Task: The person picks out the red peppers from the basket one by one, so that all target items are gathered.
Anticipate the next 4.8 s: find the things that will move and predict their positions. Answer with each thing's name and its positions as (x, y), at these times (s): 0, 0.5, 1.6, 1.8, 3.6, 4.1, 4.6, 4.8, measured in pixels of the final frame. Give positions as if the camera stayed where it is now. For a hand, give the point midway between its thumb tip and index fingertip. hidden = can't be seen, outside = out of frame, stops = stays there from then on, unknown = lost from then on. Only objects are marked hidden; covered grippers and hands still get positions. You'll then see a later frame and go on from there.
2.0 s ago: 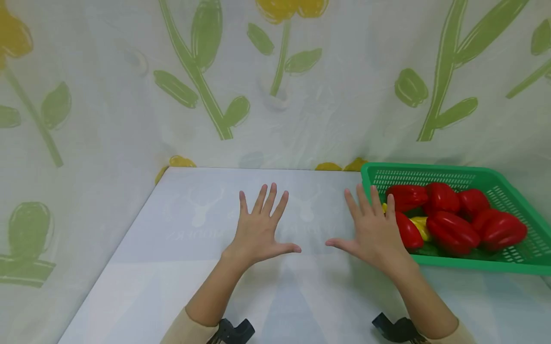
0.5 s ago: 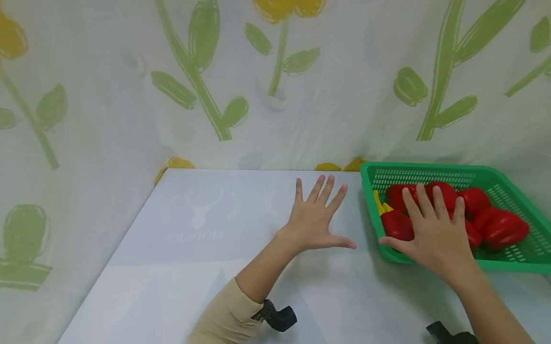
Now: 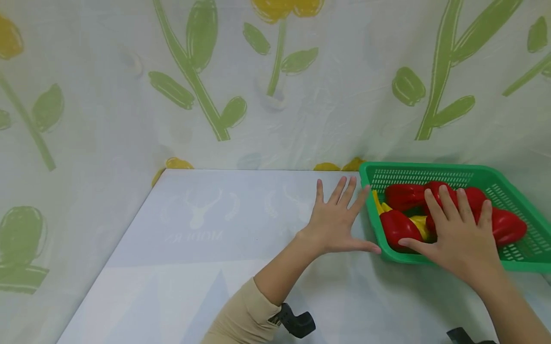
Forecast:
right hand: (415, 218) (442, 218) unknown

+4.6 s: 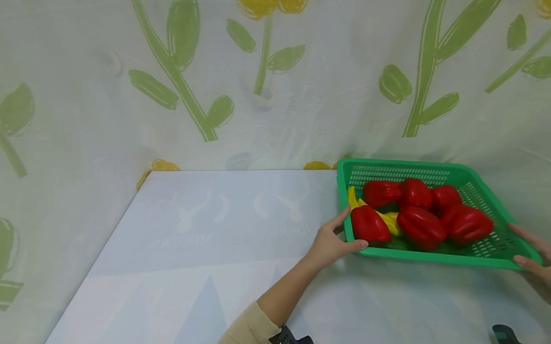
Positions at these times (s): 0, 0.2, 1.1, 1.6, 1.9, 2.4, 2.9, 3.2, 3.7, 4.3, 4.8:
green plastic basket: (428, 212) (427, 213) (418, 213) (417, 213) (416, 213) (404, 213) stops
left hand: (358, 223) (357, 223) (347, 223) (346, 223) (345, 224) (333, 225) stops
right hand: (509, 239) (508, 239) (499, 238) (497, 237) (495, 239) (482, 237) (480, 237) (478, 237) stops

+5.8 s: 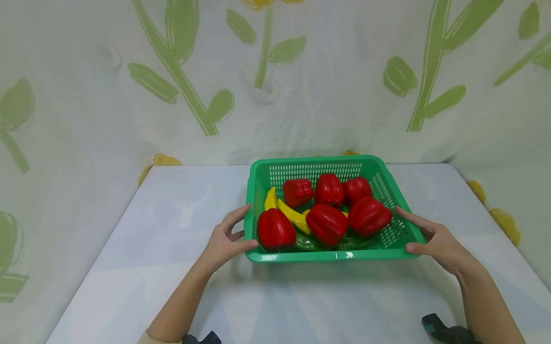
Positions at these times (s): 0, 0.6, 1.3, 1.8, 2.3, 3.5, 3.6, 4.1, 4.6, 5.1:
red bell pepper: (275, 229) (275, 229) (277, 229) (273, 216) (260, 194) (226, 185) (226, 187) (225, 187) (227, 185) (230, 186)
left hand: (252, 223) (269, 209) (279, 229) (274, 216) (254, 194) (220, 185) (220, 185) (220, 186) (221, 183) (212, 177)

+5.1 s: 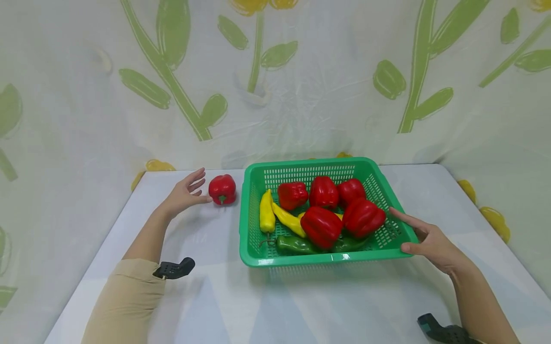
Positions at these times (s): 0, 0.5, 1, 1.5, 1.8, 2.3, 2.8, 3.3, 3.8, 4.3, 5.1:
red bell pepper: (321, 227) (321, 227) (321, 227) (321, 227) (321, 227) (321, 227) (321, 227) (322, 229) (320, 233) (318, 233) (305, 211)
left hand: (206, 182) (215, 174) (240, 174) (271, 181) (292, 185) (317, 200) (331, 223) (324, 229) (320, 233) (316, 233) (303, 211)

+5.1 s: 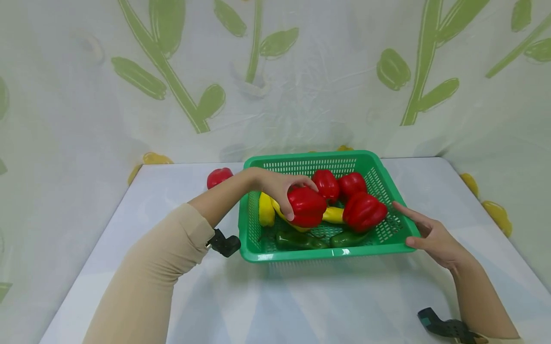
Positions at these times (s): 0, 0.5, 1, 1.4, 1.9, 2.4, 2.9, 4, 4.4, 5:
red bell pepper: (306, 206) (295, 195) (283, 191) (271, 177) (251, 167) (224, 164) (195, 174) (196, 184) stops
left hand: (303, 206) (292, 195) (279, 190) (268, 177) (246, 167) (219, 164) (191, 173) (193, 183) (193, 181) (190, 169)

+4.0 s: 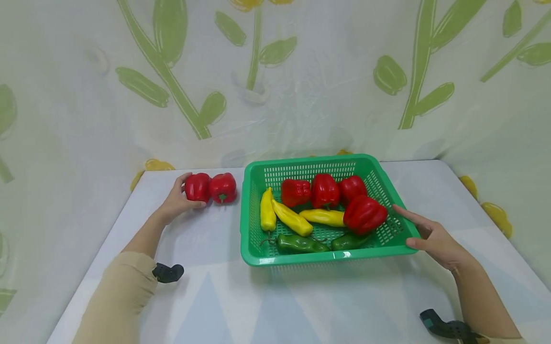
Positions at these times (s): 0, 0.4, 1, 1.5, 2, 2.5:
left hand: (195, 188) (195, 185) (192, 174) (213, 166) (240, 165) unknown

